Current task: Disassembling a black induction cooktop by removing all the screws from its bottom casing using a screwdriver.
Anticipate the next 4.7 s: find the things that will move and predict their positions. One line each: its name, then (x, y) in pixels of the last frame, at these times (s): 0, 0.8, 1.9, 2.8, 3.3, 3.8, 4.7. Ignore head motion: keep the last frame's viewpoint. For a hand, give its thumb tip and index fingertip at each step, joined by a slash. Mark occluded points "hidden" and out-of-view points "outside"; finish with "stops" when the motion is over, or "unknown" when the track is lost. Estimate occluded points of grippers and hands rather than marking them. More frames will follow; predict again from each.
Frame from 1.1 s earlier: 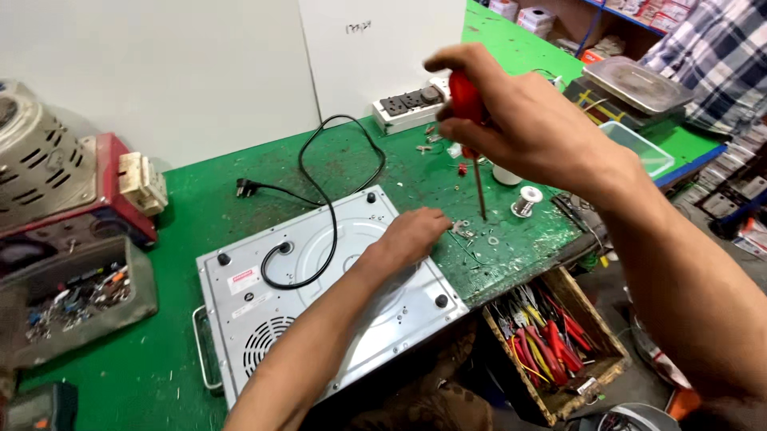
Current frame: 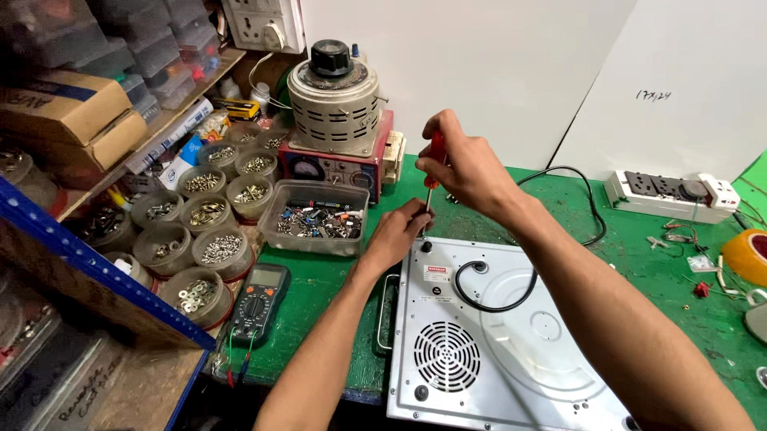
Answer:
red-handled screwdriver: (434, 171) (447, 180) (430, 191) (428, 185) (426, 181) (428, 178) (428, 185)
left hand: (430, 217)/(434, 213) (434, 224)/(441, 219) (443, 223)/(444, 219) (434, 228)/(445, 227) (438, 225)/(439, 225) (431, 220)/(443, 216) (439, 227)/(441, 219)
right hand: (419, 170)/(422, 138) (431, 172)/(473, 156) (413, 140)/(401, 148) (429, 130)/(417, 125) (426, 131)/(425, 123) (431, 124)/(421, 106) (443, 143)/(420, 161)

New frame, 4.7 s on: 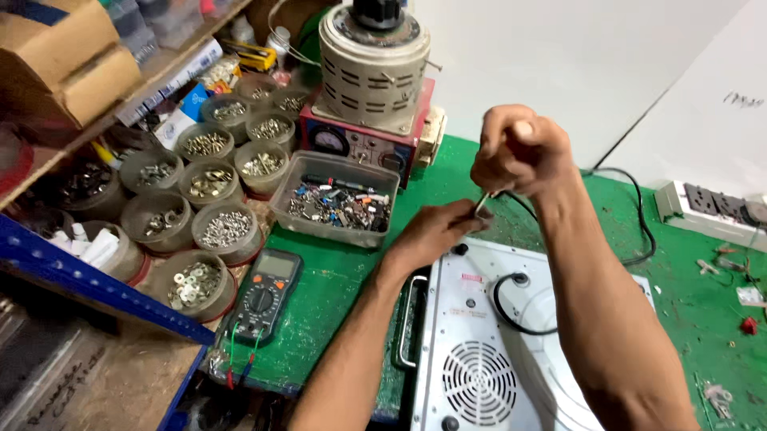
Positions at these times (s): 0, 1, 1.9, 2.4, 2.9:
red-handled screwdriver: (495, 183) (498, 188) (496, 189) (527, 198) (559, 201)
left hand: (485, 227)/(487, 217) (485, 230)/(489, 220) (476, 228)/(489, 223) (460, 240)/(470, 234) (466, 241)/(468, 230)
right hand: (525, 132)/(489, 151) (513, 127)/(491, 117) (503, 203)/(489, 175) (527, 208)/(519, 186) (579, 198)/(565, 189)

